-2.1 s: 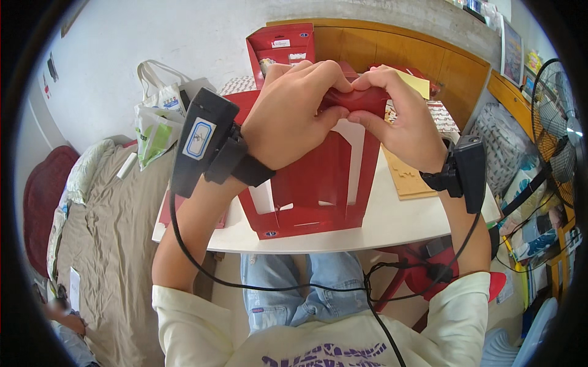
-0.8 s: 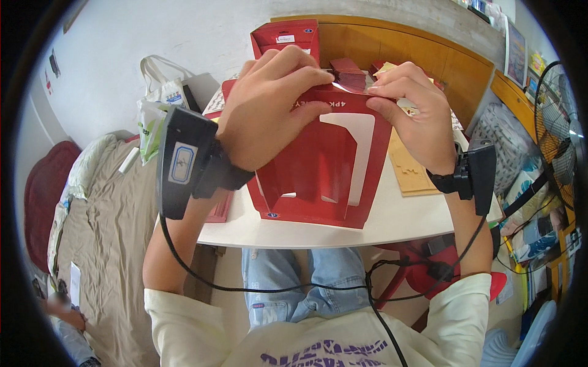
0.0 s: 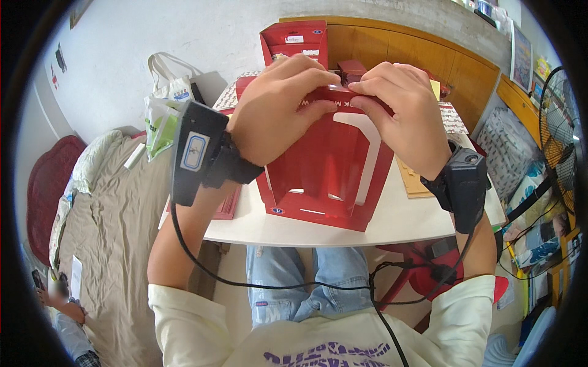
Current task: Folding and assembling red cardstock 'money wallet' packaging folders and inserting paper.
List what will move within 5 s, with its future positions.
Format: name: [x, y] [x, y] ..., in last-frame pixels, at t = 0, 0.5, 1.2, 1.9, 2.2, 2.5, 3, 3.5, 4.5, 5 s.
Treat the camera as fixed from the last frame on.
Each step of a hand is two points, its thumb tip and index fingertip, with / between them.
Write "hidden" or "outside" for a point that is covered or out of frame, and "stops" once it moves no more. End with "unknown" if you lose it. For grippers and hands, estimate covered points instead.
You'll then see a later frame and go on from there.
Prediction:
red cardstock money wallet folder: [323, 161] [322, 159] [322, 132] [322, 132] [320, 129] [323, 129] [322, 127] [324, 124] [328, 127] [320, 125]
left hand: [323, 102]/[332, 83] [309, 95]/[314, 78] [306, 94]/[313, 71] [306, 96]/[308, 82] [300, 93]/[307, 72] [283, 92]/[291, 65] [286, 90]/[294, 60] [283, 93]/[293, 72] [280, 96]/[277, 87] [274, 94]/[268, 89]
right hand: [357, 98]/[359, 93] [341, 96]/[340, 80] [337, 90]/[335, 67] [336, 89]/[339, 84] [339, 87]/[341, 83] [339, 85]/[338, 74] [325, 82]/[312, 67] [323, 83]/[314, 77] [316, 85]/[320, 81] [324, 84]/[325, 80]

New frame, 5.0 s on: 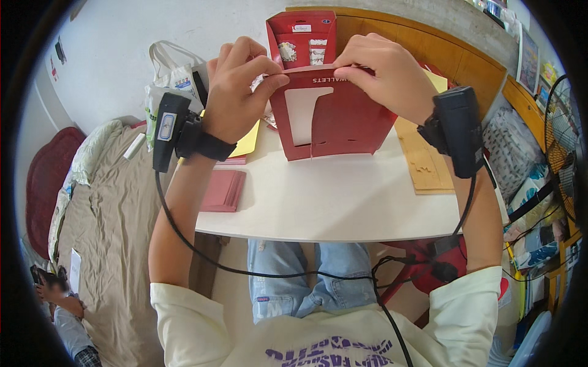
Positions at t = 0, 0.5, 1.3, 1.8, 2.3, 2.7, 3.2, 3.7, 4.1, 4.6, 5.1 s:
red cardstock money wallet folder: [333, 116] [332, 121] [333, 131] [336, 128] [335, 128] [338, 128] [348, 130] [333, 125] [335, 125] [335, 122] [326, 123]
left hand: [284, 81]/[278, 76] [305, 85]/[310, 81] [320, 116]/[327, 109] [326, 114]/[333, 106] [329, 108]/[337, 102] [330, 114]/[334, 106] [336, 118]/[346, 111] [328, 118]/[328, 112] [326, 118]/[327, 109] [324, 112]/[330, 108] [313, 114]/[313, 108]
right hand: [338, 72]/[339, 68] [333, 85]/[338, 79] [358, 114]/[350, 101] [360, 115]/[352, 100] [370, 108]/[364, 103] [361, 114]/[355, 107] [360, 121]/[360, 117] [349, 117]/[351, 114] [356, 114]/[357, 112] [351, 116]/[348, 109] [342, 115]/[340, 110]

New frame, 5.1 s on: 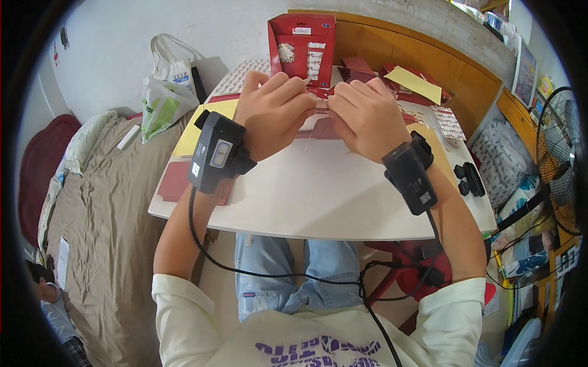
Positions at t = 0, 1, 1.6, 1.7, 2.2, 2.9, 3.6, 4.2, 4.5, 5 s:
red cardstock money wallet folder: [320, 122] [309, 115] [310, 115] [310, 115] [309, 115] [323, 126] [333, 122] [338, 125] [343, 125] [348, 125]
left hand: [308, 113]/[308, 107] [288, 110]/[291, 109] [290, 112]/[293, 110] [290, 112]/[293, 109] [289, 113]/[292, 109] [304, 116]/[314, 113] [314, 111]/[319, 109] [326, 117]/[331, 116] [331, 114]/[335, 112] [342, 110]/[345, 109]
right hand: [335, 116]/[333, 110] [322, 116]/[320, 110] [323, 114]/[324, 109] [324, 115]/[324, 109] [324, 116]/[322, 111] [333, 120]/[331, 113] [351, 120]/[349, 108] [356, 121]/[357, 118] [369, 117]/[368, 113] [373, 114]/[375, 107]

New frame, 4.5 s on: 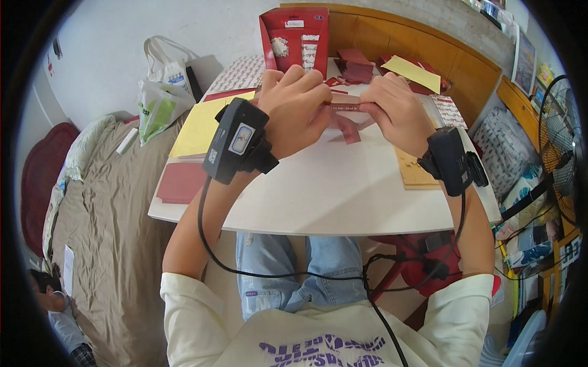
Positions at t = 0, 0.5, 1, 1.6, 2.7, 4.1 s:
red cardstock money wallet folder: [336, 117] [341, 117] [343, 113] [336, 116] [330, 114] [313, 117]
left hand: [323, 107]/[327, 104] [335, 102]/[337, 100] [347, 97]/[348, 95] [328, 104]/[331, 103] [315, 101]/[319, 98] [297, 109]/[304, 106]
right hand: [364, 108]/[363, 104] [368, 105]/[370, 97] [373, 104]/[378, 96] [368, 107]/[368, 102] [351, 105]/[350, 100] [321, 113]/[320, 108]

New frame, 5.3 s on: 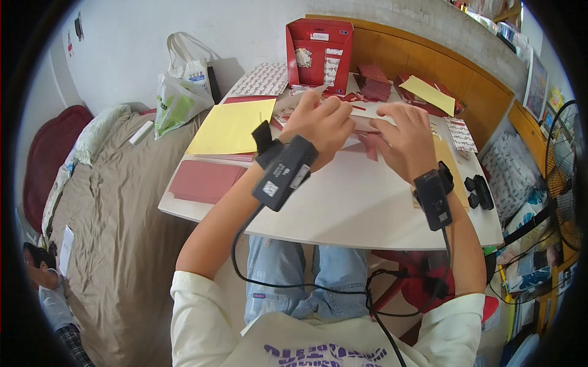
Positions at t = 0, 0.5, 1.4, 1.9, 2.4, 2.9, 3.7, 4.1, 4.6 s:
red cardstock money wallet folder: [358, 134] [360, 138] [368, 141] [367, 142] [357, 147] [357, 131] [361, 133] [368, 130] [362, 135]
left hand: [337, 130]/[343, 125] [343, 136]/[341, 134] [353, 142]/[349, 139] [353, 147]/[350, 144] [345, 150]/[346, 145] [341, 124]/[351, 113] [350, 109]/[369, 91] stops
right hand: [374, 134]/[376, 128] [375, 141]/[378, 136] [386, 146]/[387, 143] [378, 149]/[380, 146] [364, 156]/[369, 145] [376, 126]/[377, 114] [398, 118]/[389, 99] [403, 112]/[402, 104] [402, 106]/[403, 102]

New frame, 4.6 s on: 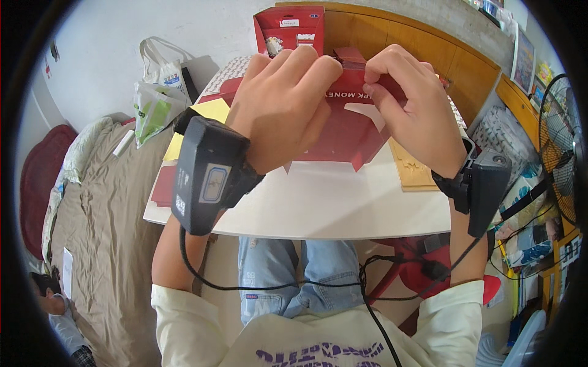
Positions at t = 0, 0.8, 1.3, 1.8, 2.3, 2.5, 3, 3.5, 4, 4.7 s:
red cardstock money wallet folder: [331, 121] [332, 126] [318, 138] [316, 151] [331, 123] [328, 119] [323, 124] [324, 120] [327, 123] [321, 129]
left hand: [313, 95]/[330, 72] [320, 105]/[339, 91] [314, 165]/[324, 156] [308, 187]/[317, 186] [306, 107]/[322, 90] [300, 83]/[321, 62] [300, 77]/[315, 64] [315, 94]/[319, 80] [312, 97]/[330, 72] [305, 91]/[317, 90]
right hand: [374, 85]/[374, 80] [373, 119]/[368, 107] [357, 171]/[354, 161] [359, 189]/[351, 177] [377, 104]/[375, 97] [379, 82]/[377, 77] [381, 88]/[374, 73] [369, 104]/[367, 87] [365, 106]/[367, 93] [349, 115]/[348, 95]

